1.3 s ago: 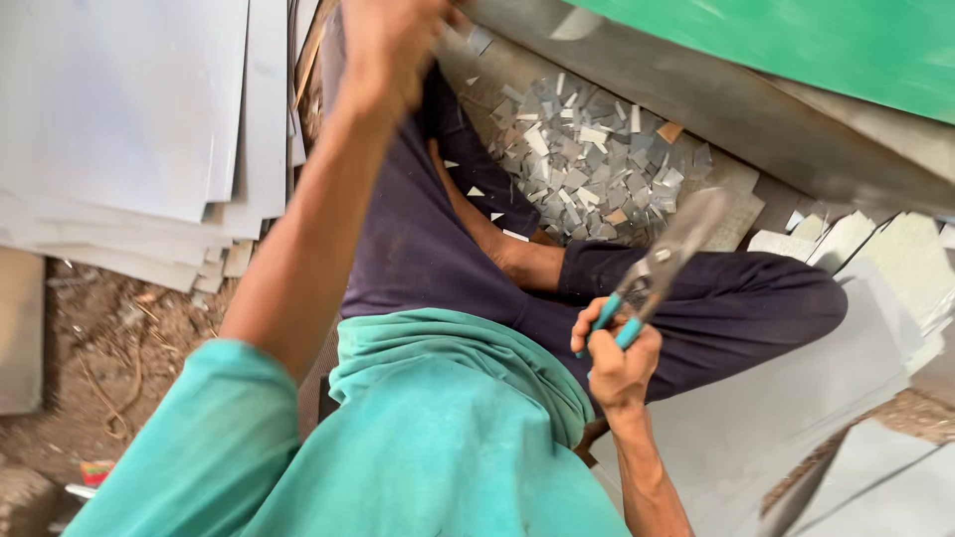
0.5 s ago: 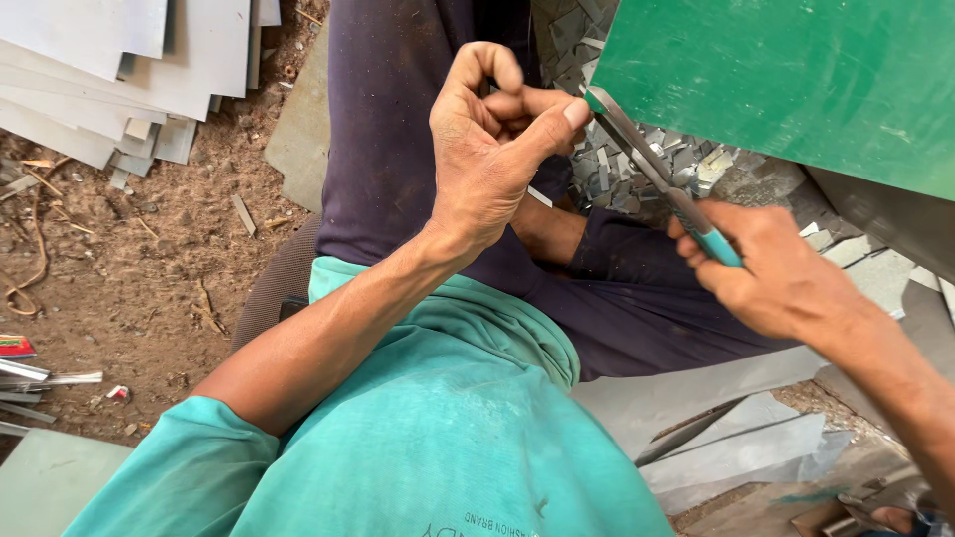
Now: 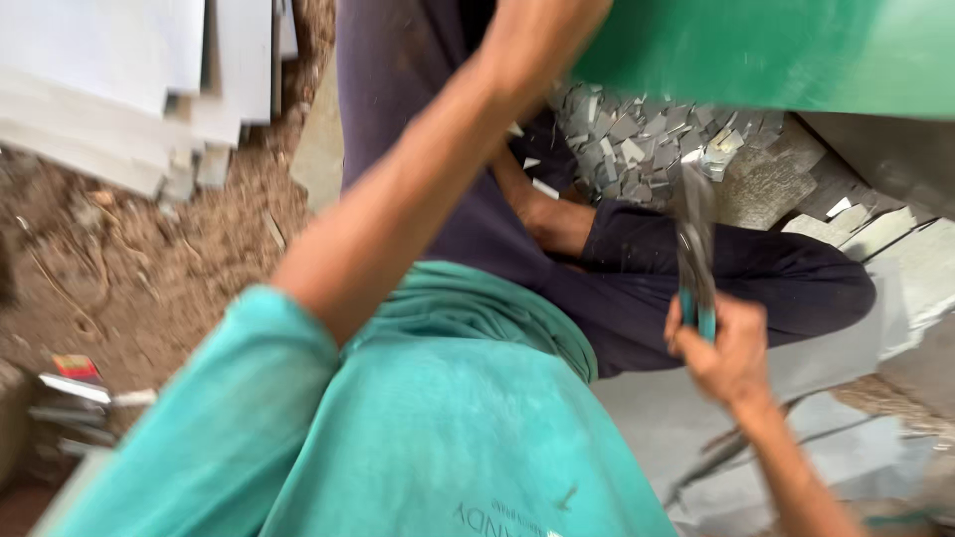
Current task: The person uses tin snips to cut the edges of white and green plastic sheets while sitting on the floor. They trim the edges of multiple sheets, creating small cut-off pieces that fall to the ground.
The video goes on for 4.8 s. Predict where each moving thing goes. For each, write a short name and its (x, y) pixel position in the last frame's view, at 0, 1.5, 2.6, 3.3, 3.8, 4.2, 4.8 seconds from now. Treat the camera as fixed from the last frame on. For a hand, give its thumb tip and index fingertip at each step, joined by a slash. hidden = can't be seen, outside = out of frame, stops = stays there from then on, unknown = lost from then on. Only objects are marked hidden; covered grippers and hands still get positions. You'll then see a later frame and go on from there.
tin snips with teal handles: (695, 254) (648, 262) (643, 301) (621, 229) (680, 299) (693, 324) (680, 304)
green sheet: hidden hidden (650, 153) (686, 125) (711, 156) (787, 188) (760, 189)
right hand: (679, 324)/(670, 319) (665, 333)/(652, 317) (628, 385)/(606, 332) (621, 313)/(603, 286) (639, 363)/(628, 357) (629, 364)/(636, 317) (664, 371)/(673, 365)

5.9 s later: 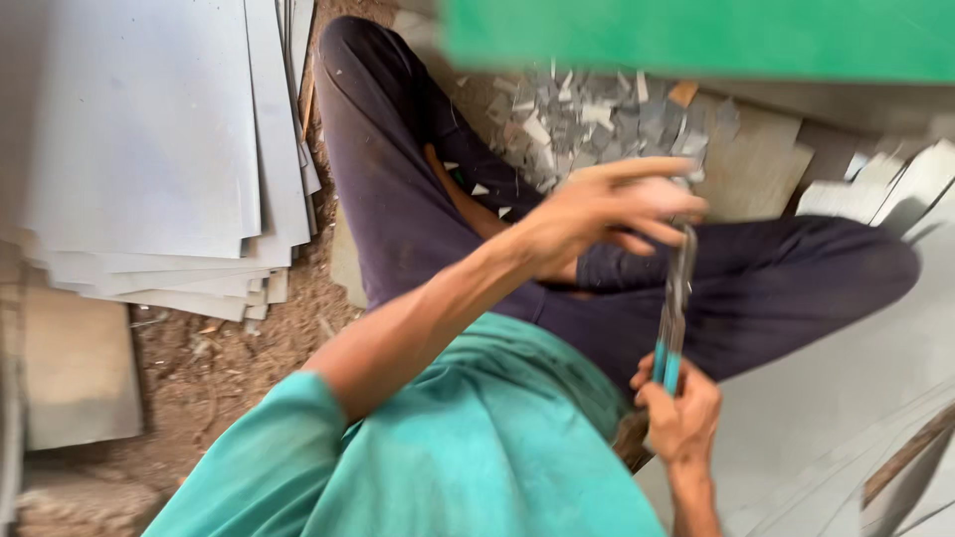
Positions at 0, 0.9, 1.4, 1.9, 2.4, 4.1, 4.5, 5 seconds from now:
tin snips with teal handles: (676, 298) (570, 218) (629, 257) (615, 245) (613, 246) (572, 270) (508, 211) (581, 230)
green sheet: (701, 36) (654, 101) (503, 143) (488, 155) (492, 145) (482, 140) (487, 113) (537, 131)
left hand: (643, 194)/(661, 161) (520, 117)/(522, 111) (573, 160)/(585, 165) (593, 175)/(605, 166) (591, 160)/(601, 165) (429, 121)/(430, 131) (428, 172)/(404, 124) (487, 192)/(489, 163)
right hand: (647, 379)/(641, 364) (562, 297)/(554, 293) (593, 336)/(584, 301) (575, 335)/(569, 281) (589, 312)/(592, 305) (584, 346)/(564, 310) (542, 281)/(518, 251) (612, 299)/(602, 289)

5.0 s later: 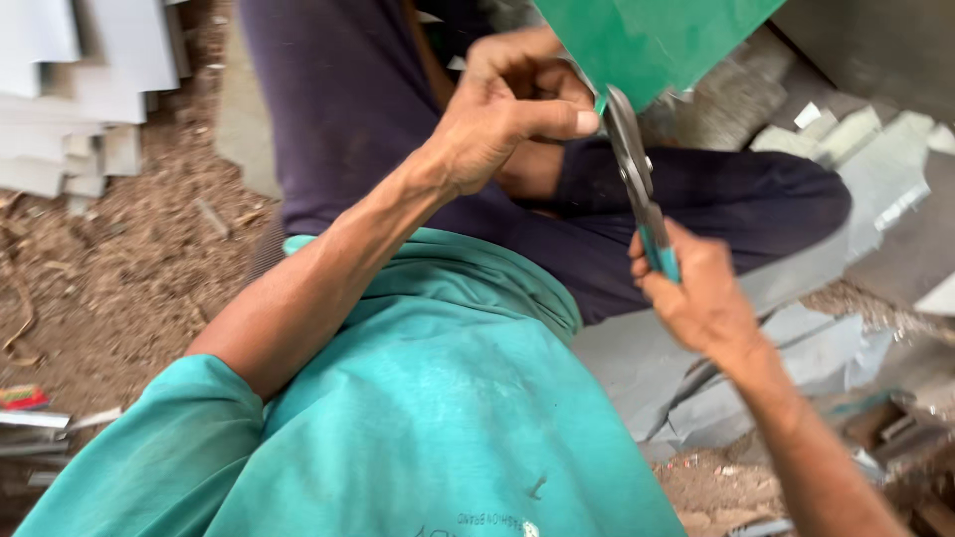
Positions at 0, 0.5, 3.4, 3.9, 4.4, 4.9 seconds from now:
tin snips with teal handles: (637, 182) (569, 207) (608, 226) (591, 168) (588, 175) (621, 228)
green sheet: (649, 42) hidden (754, 306) stops
green sheet with cream back: hidden hidden outside (782, 37) (750, 60) (581, 74)
right hand: (651, 270)/(638, 254) (576, 310)/(555, 270) (574, 299)/(562, 284) (567, 270)/(551, 230) (566, 264)/(561, 259) (564, 305)/(564, 243)

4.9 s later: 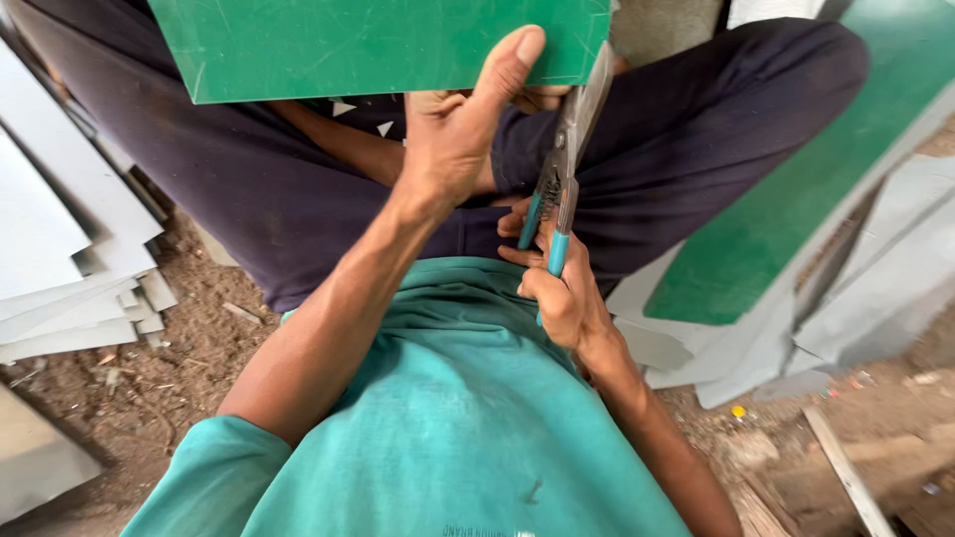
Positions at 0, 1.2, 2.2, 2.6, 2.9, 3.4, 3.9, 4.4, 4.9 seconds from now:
tin snips with teal handles: (564, 172) (607, 166) (543, 206) (442, 119) (476, 96) (583, 179) (569, 199) (479, 147) (463, 136)
green sheet with cream back: (380, 48) outside outside outside outside outside (406, 8) outside outside
left hand: (522, 49)/(540, 39) outside/(433, 28) unknown
right hand: (531, 284)/(513, 213) (569, 258)/(553, 238) (577, 289)/(542, 244) (510, 223)/(466, 174) (547, 183)/(537, 175) (614, 263)/(593, 239) (601, 275)/(583, 249) (510, 260)/(482, 220) (497, 245)/(478, 215)

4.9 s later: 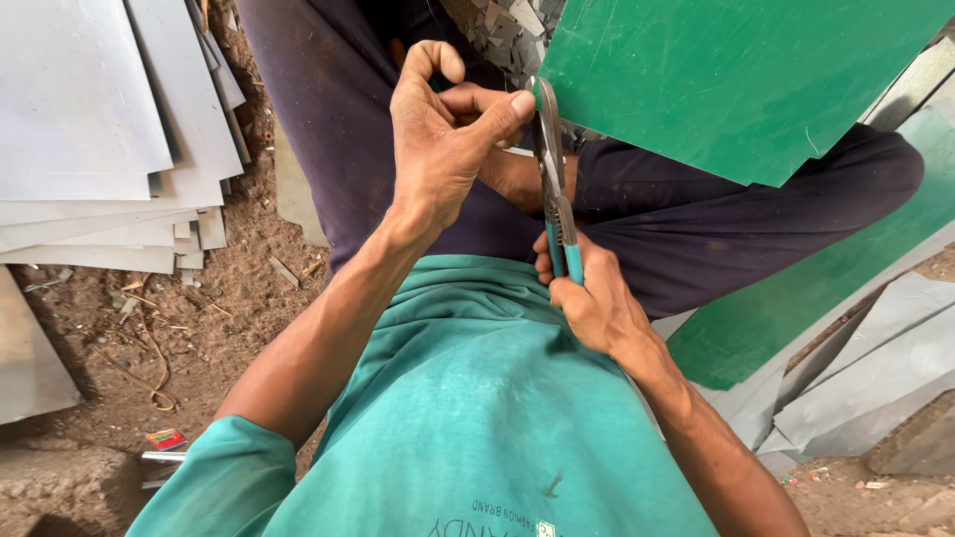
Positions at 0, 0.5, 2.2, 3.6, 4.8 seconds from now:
tin snips with teal handles: (554, 182) (566, 245) (651, 205) (619, 203) (615, 201)
green sheet with cream back: (731, 82) outside outside hidden (663, 31)
left hand: (518, 100)/(461, 79) outside outside unknown
right hand: (560, 287)/(544, 254) (574, 323)/(571, 317) (646, 279)/(639, 273) (622, 277)/(613, 260) (617, 307)/(587, 246)

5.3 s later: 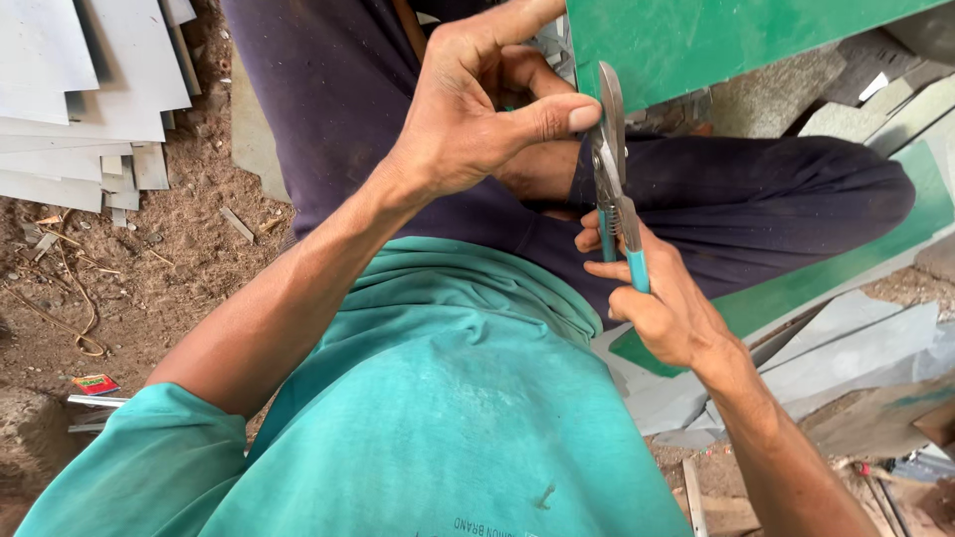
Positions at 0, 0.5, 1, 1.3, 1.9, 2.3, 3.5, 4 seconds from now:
tin snips with teal handles: (613, 179) (612, 225) (681, 275) (704, 269) (659, 274) (635, 271) (632, 260) (619, 230)
green sheet with cream back: (716, 42) (669, 70) outside outside (747, 3) outside (763, 307) (763, 307)
left hand: (588, 118)/outside (570, 109)/(570, 76) (797, 218)/(785, 209) (799, 233)/(791, 220) (823, 233)/(803, 207) (872, 10)/outside outside unknown
right hand: (622, 305)/(589, 227) (622, 311)/(617, 301) (619, 332)/(621, 272) (631, 326)/(635, 286) (636, 328)/(637, 317) (614, 335)/(613, 320) (615, 326)/(616, 309) (597, 308)/(588, 293)

